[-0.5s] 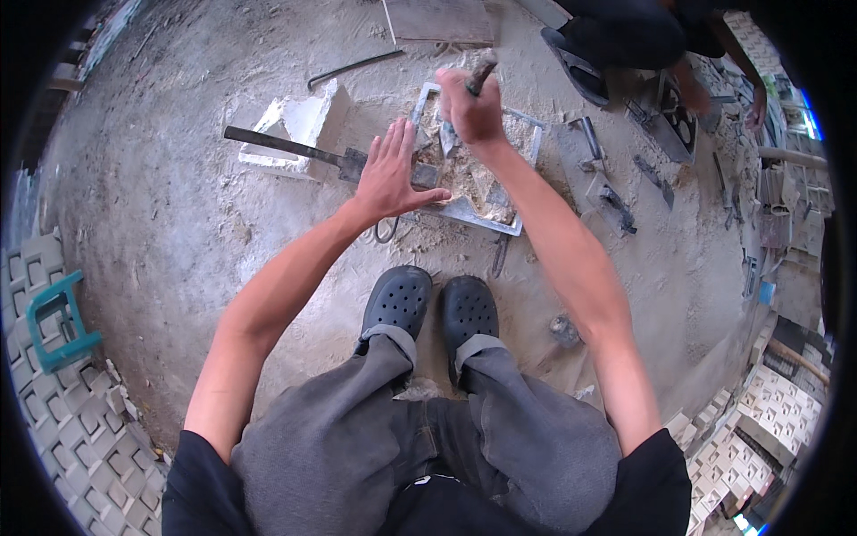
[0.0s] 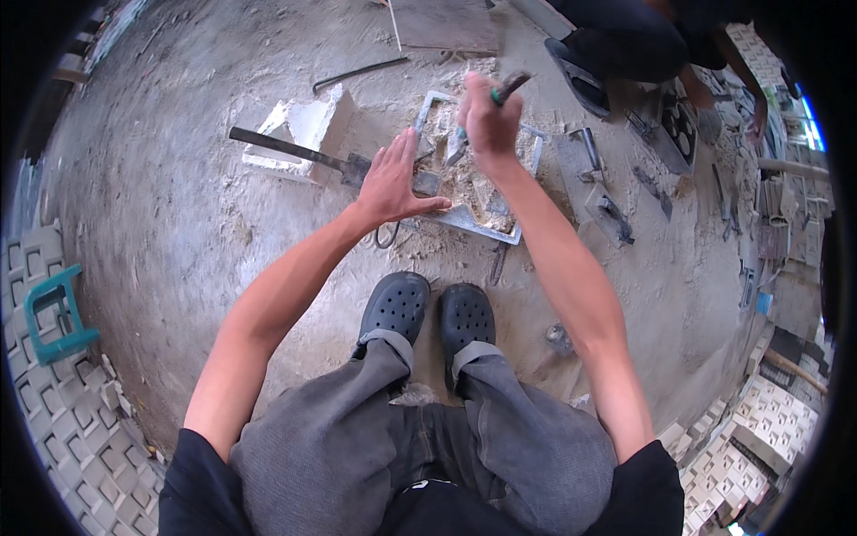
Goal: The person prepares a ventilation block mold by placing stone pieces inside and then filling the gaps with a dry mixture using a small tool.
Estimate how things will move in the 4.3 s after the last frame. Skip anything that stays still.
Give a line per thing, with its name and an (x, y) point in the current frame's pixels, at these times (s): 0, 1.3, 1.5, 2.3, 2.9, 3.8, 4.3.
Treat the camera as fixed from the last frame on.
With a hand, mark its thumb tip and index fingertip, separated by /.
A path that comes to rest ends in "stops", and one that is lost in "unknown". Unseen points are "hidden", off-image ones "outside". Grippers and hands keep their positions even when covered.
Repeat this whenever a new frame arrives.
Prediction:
green-handled metal tamping tool: (485, 114) (472, 130) (459, 144) (455, 125) (490, 116) (515, 175) (475, 178)
right hand: (469, 74)/(469, 106) (473, 82)/(475, 120) (449, 105)/(455, 141) (422, 104)/(442, 132) (475, 75)/(483, 115) (489, 141)/(493, 181) (445, 159)/(451, 184)

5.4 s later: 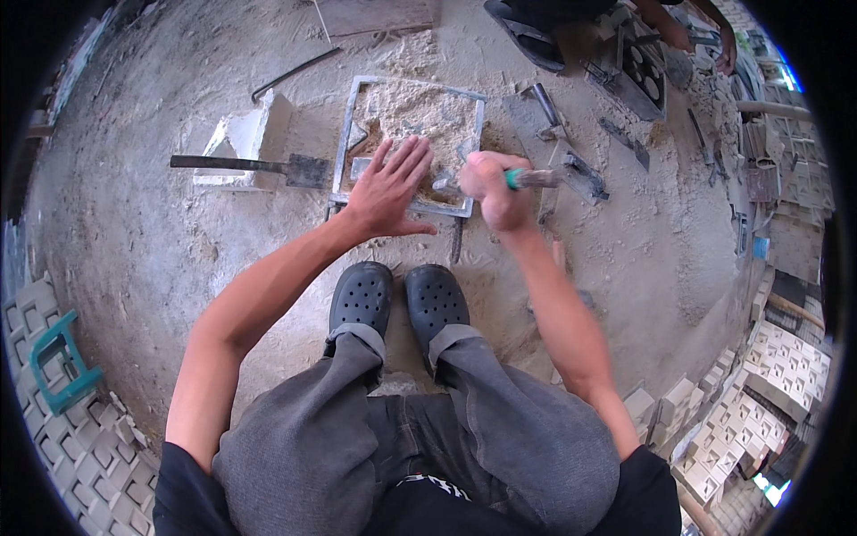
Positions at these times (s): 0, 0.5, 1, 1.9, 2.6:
green-handled metal tamping tool: (495, 180) (518, 135) (493, 123) (512, 117) (483, 136)
left hand: (435, 234)/(426, 147) (440, 239)/(420, 151) (430, 222)/(409, 139) (451, 239)/(443, 155) (454, 221)/(442, 141)
right hand: (473, 155)/(479, 191) (501, 95)/(505, 144) (463, 93)/(476, 131) (507, 77)/(493, 111) (479, 91)/(471, 121)

